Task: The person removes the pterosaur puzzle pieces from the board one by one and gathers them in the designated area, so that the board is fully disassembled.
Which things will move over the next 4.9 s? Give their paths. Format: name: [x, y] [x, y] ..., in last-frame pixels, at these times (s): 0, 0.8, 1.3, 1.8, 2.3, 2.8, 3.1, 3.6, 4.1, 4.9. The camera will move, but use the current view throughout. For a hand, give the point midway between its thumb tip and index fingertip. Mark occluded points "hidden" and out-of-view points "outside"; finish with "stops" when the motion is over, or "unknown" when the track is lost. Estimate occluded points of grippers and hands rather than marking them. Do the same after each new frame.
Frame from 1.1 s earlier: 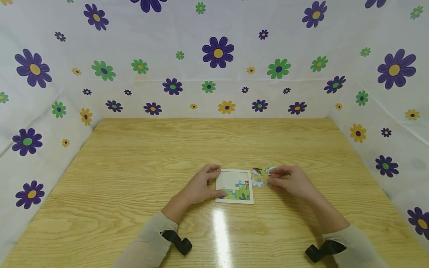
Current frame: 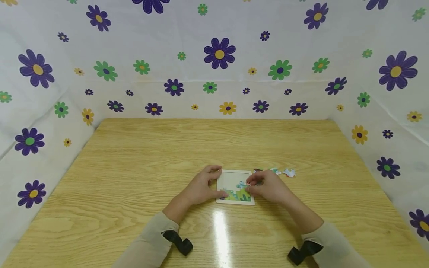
blue and teal puzzle piece with red spot: [243, 185] [245, 184] [258, 182] [271, 182] [283, 183] [291, 183] [291, 182] [291, 183] hidden hidden
right hand: [246, 184] [248, 182] [260, 180] [273, 179] [283, 182] [291, 180] [291, 181] [289, 181] [279, 178] [254, 184]

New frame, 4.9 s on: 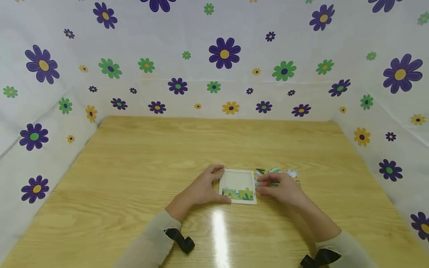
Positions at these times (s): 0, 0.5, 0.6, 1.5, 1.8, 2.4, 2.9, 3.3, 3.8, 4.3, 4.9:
green puzzle piece with dark purple patch: [227, 193] [227, 193] [227, 193] [227, 192] [230, 192] [244, 189] [260, 193] [262, 197] [261, 197] hidden hidden
right hand: [257, 184] [244, 188] [244, 186] [230, 189] [234, 187] [245, 186] [260, 190] [262, 194] [258, 193] [239, 191] [241, 191]

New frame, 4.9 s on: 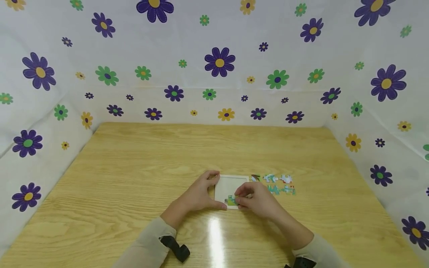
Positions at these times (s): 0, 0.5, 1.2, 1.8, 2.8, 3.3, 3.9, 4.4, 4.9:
light green puzzle piece with teal patch: [231, 200] [252, 197] [270, 203] [271, 202] hidden hidden hidden [273, 203] [273, 203]
green puzzle piece with dark leaves: [243, 201] [243, 201] [243, 201] [243, 201] [242, 201] [244, 201] [268, 199] [288, 204] [288, 205]
left hand: [224, 188] [224, 188] [224, 188] [224, 188] [224, 188] [224, 188] [224, 189] [224, 188] [216, 181]
right hand: [236, 196] [253, 193] [271, 198] [273, 199] [240, 197] [244, 194] [269, 194] [288, 199] [284, 191]

